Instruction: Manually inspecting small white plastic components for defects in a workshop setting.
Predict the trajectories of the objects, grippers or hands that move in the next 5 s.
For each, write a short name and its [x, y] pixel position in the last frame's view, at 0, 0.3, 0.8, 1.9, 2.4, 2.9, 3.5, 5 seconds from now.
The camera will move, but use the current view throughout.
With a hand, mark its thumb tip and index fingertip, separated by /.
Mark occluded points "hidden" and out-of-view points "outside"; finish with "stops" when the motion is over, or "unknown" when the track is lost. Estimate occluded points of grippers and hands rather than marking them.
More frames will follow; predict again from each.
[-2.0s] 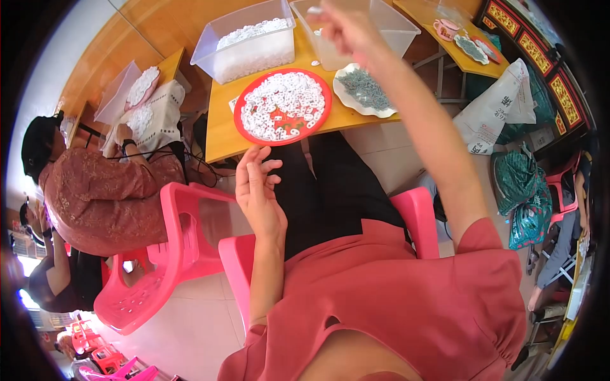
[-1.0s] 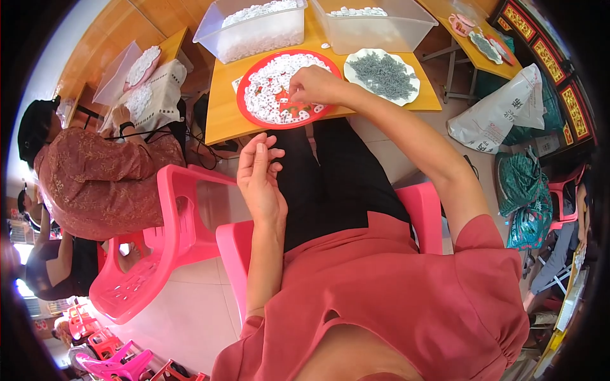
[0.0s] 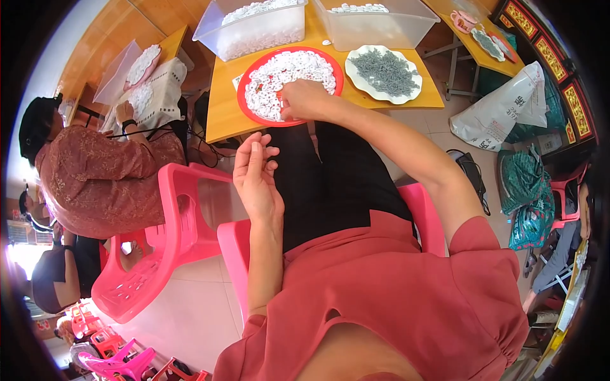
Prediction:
small white plastic component: hidden hidden hidden [281, 138] [283, 144] [280, 143] [284, 141] [270, 143]
left hand: [256, 153]/[259, 143] [253, 153]/[256, 144] [254, 151]/[259, 143] [281, 150]/[278, 142] [277, 151]/[279, 146] [274, 150]/[276, 145] [277, 150]/[277, 143] [270, 158]/[269, 147]
right hand: [292, 119]/[295, 114] [295, 122]/[299, 118] [298, 105]/[294, 104] [287, 149]/[287, 152] [293, 128]/[298, 131] [297, 111]/[301, 106] [298, 106]/[299, 105] [288, 150]/[278, 141]

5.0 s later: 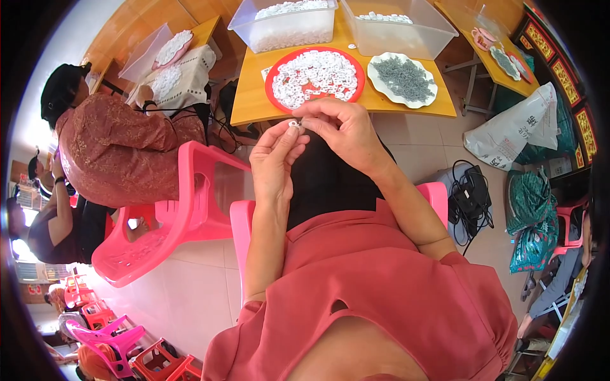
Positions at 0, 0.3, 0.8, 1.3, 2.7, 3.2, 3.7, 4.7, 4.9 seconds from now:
small white plastic component: [294, 125] [291, 126] [291, 127] [292, 127] [296, 129] [287, 125] [285, 126] [270, 136] [272, 134]
left hand: [293, 137]/[293, 129] [288, 139]/[289, 131] [289, 140]/[291, 131] [290, 138]/[290, 132] [295, 142]/[295, 133] [287, 137]/[287, 131] [283, 136]/[283, 131] [272, 147]/[275, 140] [268, 147]/[273, 138]
right hand: [309, 130]/[302, 122] [309, 131]/[298, 121] [310, 130]/[299, 119] [309, 131]/[298, 121] [308, 134]/[330, 131] [330, 103]/[331, 94] [330, 114]/[330, 106] [316, 106]/[316, 100] [288, 120]/[278, 115]

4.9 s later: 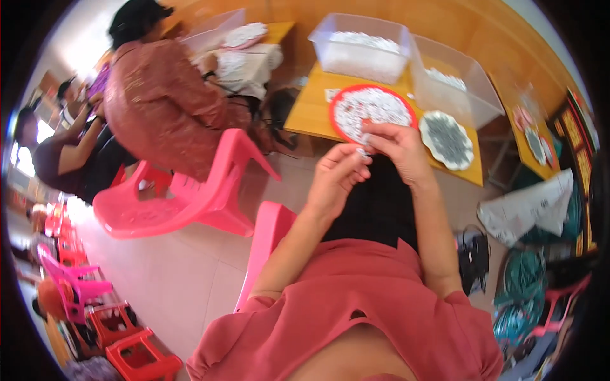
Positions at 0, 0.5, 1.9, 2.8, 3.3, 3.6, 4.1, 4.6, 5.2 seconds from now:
small white plastic component: [361, 152] [379, 159] hidden [374, 157] [383, 165] [385, 171] [381, 159] [375, 157] [375, 160]
small white plastic component: hidden [385, 151] [387, 152] [382, 155] [391, 159] [387, 166] [382, 157] [376, 154] [376, 158]
left hand: [355, 162]/[360, 157] [373, 168]/[378, 163] unknown
right hand: [374, 147]/[365, 138] [392, 160]/[384, 150] [392, 161]/[387, 150] [389, 163]/[384, 154] [398, 164]/[391, 155] [397, 168]/[404, 163] [392, 165]/[382, 169] [383, 169]/[384, 158] [384, 174]/[383, 176]

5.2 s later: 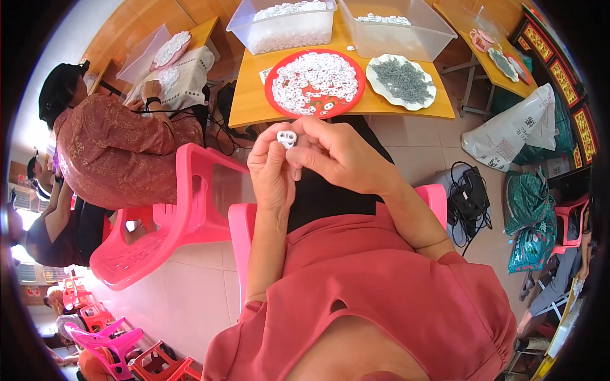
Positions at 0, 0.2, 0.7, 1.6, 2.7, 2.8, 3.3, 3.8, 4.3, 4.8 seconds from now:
small white plastic component: hidden hidden hidden hidden hidden hidden hidden hidden [309, 131] [295, 133]
left hand: [275, 147]/[284, 132] [273, 149]/[286, 134] [279, 154]/[295, 143] [288, 143]/[294, 128] [273, 130]/[286, 127] [274, 130]/[287, 127] [316, 102]/[312, 99] [325, 102]/[319, 98] [308, 138]/[304, 124] [294, 145]/[284, 129]
right hand: [296, 154]/[300, 155] [294, 159]/[305, 150] [297, 162]/[310, 155] [302, 135]/[301, 151] [347, 104]/[350, 99] [346, 105]/[347, 98] [345, 94]/[349, 92] [355, 107]/[350, 103] [331, 129]/[323, 124] [320, 141]/[313, 133]

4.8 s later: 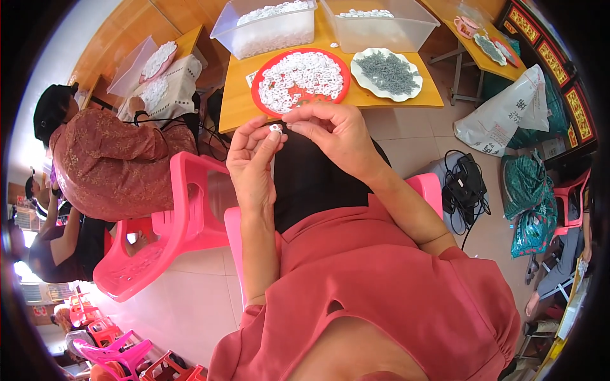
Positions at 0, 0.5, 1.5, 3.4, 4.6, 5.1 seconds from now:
left hand: [275, 141]/[264, 126] [279, 144]/[274, 133] stops
right hand: [298, 134]/[291, 126] [297, 137]/[291, 127] [300, 134]/[293, 125] [312, 109]/[313, 99] [288, 132]/[279, 128] [297, 126]/[286, 120]

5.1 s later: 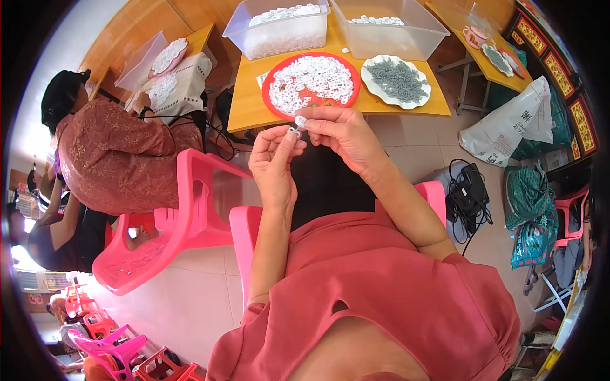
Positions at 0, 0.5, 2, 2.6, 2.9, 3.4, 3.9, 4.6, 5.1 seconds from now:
small white plastic component: [293, 131] [290, 133] [288, 153] [292, 143] [289, 142] [289, 150] [294, 151] [290, 144] [295, 137]
small white plastic component: [300, 121] [298, 122] [288, 149] [292, 141] [289, 139] [289, 146] [295, 149] [290, 144] [295, 137]
left hand: [291, 142]/[287, 137] [291, 142]/[285, 138] [301, 167]/[298, 142] [295, 152]/[298, 135] [275, 151]/[289, 132] [271, 159]/[296, 137] [272, 161]/[306, 140] [274, 153]/[297, 136] [287, 148]/[300, 125]
right hand: [312, 130]/[301, 123] [306, 133]/[299, 123] [301, 152]/[320, 145] [301, 148]/[299, 162] [296, 160]/[302, 153] [296, 170]/[303, 155] [300, 166]/[309, 154] [299, 161]/[303, 155] [308, 138]/[306, 160]

